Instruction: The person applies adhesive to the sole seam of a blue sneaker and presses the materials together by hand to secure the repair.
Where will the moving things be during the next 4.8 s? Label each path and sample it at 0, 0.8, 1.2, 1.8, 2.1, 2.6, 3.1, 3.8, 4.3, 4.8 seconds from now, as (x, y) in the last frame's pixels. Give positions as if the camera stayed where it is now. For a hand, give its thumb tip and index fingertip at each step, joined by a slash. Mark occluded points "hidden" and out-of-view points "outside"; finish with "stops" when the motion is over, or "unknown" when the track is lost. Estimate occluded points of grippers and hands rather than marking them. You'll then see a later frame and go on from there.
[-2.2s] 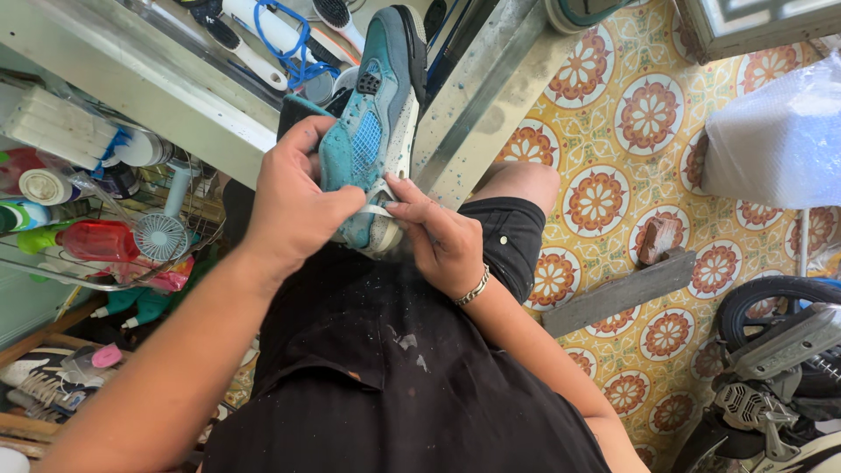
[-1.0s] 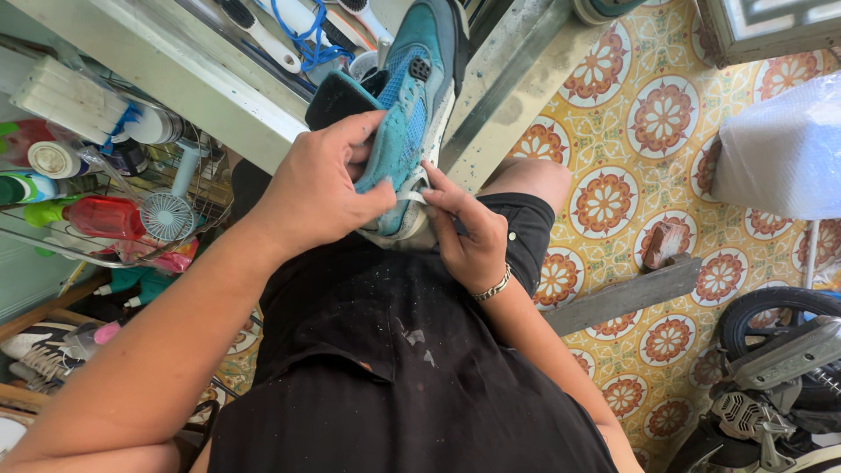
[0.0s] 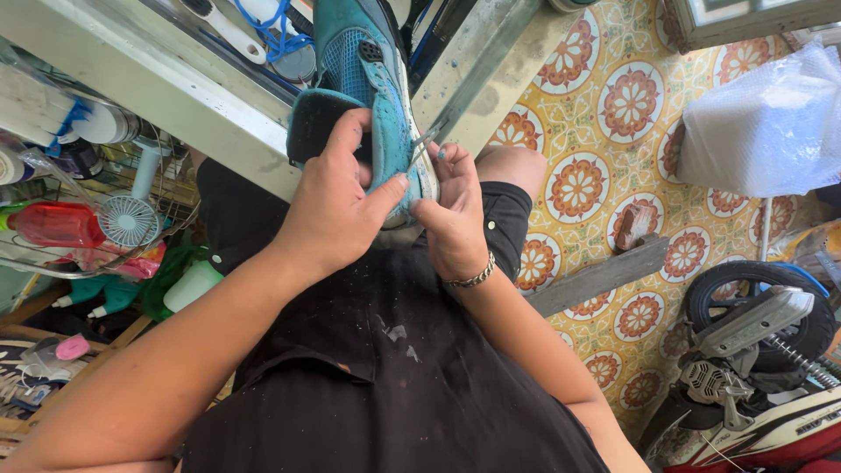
right hand: (410, 204)/(438, 150) (414, 205)/(446, 154) (412, 207)/(444, 155) (410, 211)/(450, 155) (405, 216)/(450, 159) (404, 210)/(455, 161) (404, 208)/(452, 161) stops

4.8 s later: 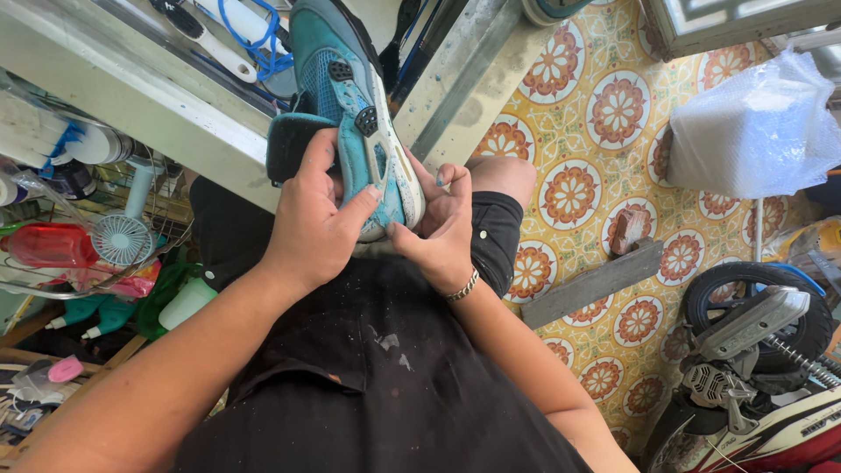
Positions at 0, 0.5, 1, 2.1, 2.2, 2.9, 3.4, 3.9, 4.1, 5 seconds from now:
blue suede sneaker: (352, 116) (354, 118) (349, 119) (341, 122) (341, 124) (367, 124) (375, 122) (372, 124) (371, 125) (378, 127)
left hand: (375, 188)/(363, 138) (377, 192)/(366, 142) (375, 193)/(362, 139) (352, 171)/(335, 119) (356, 173)/(337, 128) (388, 192)/(374, 144) (388, 194)/(376, 148) (386, 194)/(379, 147) (386, 196)/(380, 150) (393, 195)/(387, 154)
right hand: (392, 229)/(436, 177) (394, 229)/(436, 180) (393, 228)/(437, 178) (390, 242)/(385, 214) (399, 234)/(393, 218) (417, 204)/(413, 205) (417, 207)/(413, 207) (421, 218)/(412, 220) (422, 213)/(412, 212) (417, 218)/(410, 219)

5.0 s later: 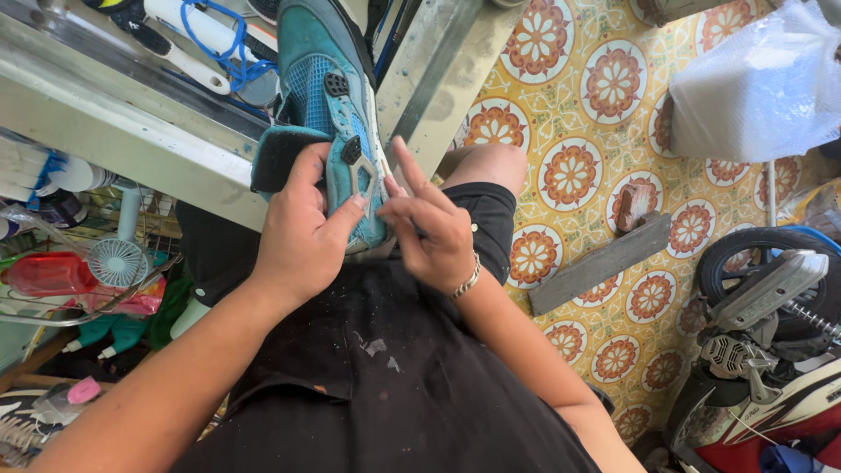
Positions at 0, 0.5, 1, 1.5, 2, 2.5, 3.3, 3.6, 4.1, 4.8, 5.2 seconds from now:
blue suede sneaker: (339, 126) (337, 124) (335, 125) (336, 125) (333, 125) (334, 126) (329, 124) (302, 133) (325, 141) stops
left hand: (362, 195)/(351, 153) (359, 196)/(344, 153) (358, 194)/(344, 155) (358, 193)/(345, 155) (355, 194)/(342, 154) (356, 196)/(343, 155) (347, 198)/(332, 151) (298, 172)/(291, 166) (321, 172)/(299, 136) (323, 164)/(305, 138) (325, 166)/(307, 139)
right hand: (392, 215)/(383, 217) (392, 215)/(382, 218) (388, 220)/(380, 222) (389, 217)/(379, 217) (389, 211)/(380, 212) (387, 202)/(379, 204) (386, 220)/(376, 222) (364, 216)/(361, 211) (365, 194)/(358, 186) (356, 201)/(346, 197) (362, 201)/(352, 199)

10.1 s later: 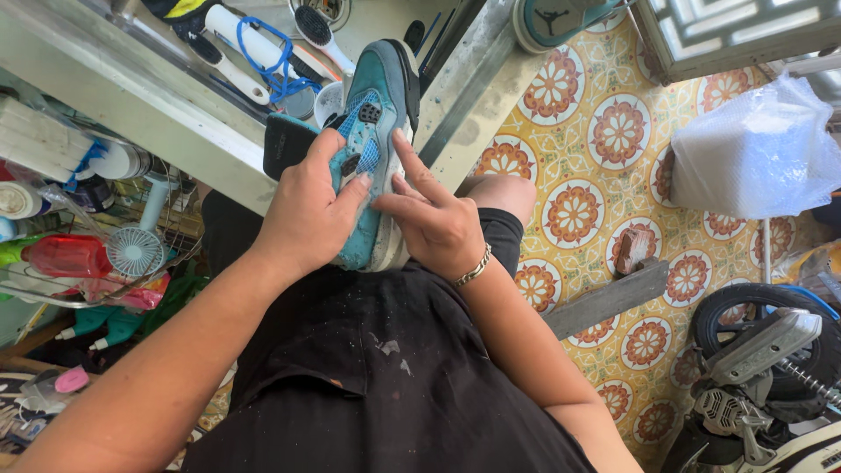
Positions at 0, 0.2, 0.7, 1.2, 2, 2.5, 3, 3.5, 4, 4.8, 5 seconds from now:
left hand: (365, 176)/(351, 149) (366, 176)/(352, 150) (367, 176)/(352, 154) (363, 188)/(340, 141) (365, 206)/(357, 153) (366, 209)/(359, 158) (366, 208)/(363, 160) stops
right hand: (397, 206)/(379, 207) (395, 214)/(378, 214) (392, 202)/(384, 199) (399, 186)/(397, 180) (388, 178)/(381, 175) (395, 180)/(384, 178) (392, 179)/(385, 176) (398, 172)/(389, 169) (401, 168)/(394, 164) (404, 172)/(388, 172) (408, 171)/(390, 168)

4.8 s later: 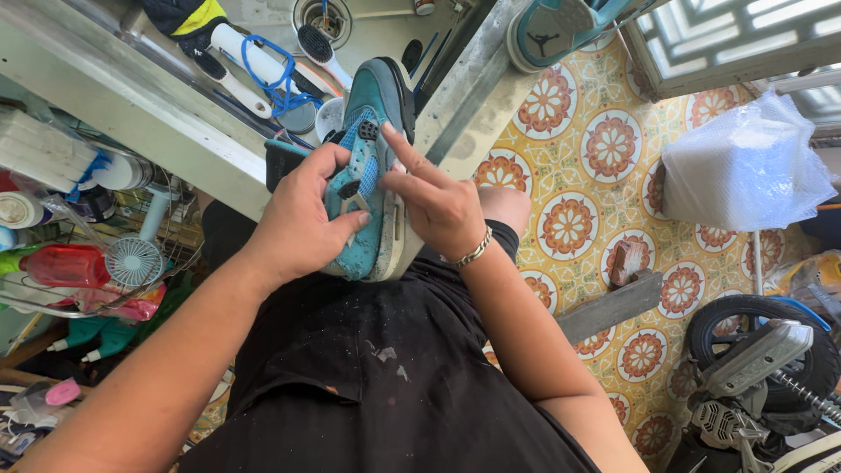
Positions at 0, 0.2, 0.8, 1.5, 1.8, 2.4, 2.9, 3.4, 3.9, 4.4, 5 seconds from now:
right hand: (405, 181)/(389, 181) (409, 180)/(391, 176) (405, 181)/(389, 181) (397, 193)/(388, 194) (398, 194)/(391, 196) (395, 198)/(388, 199) (398, 195)/(389, 194) (394, 202)/(388, 202) (396, 194)/(388, 195) (395, 199)/(389, 199) (395, 201)/(387, 200)

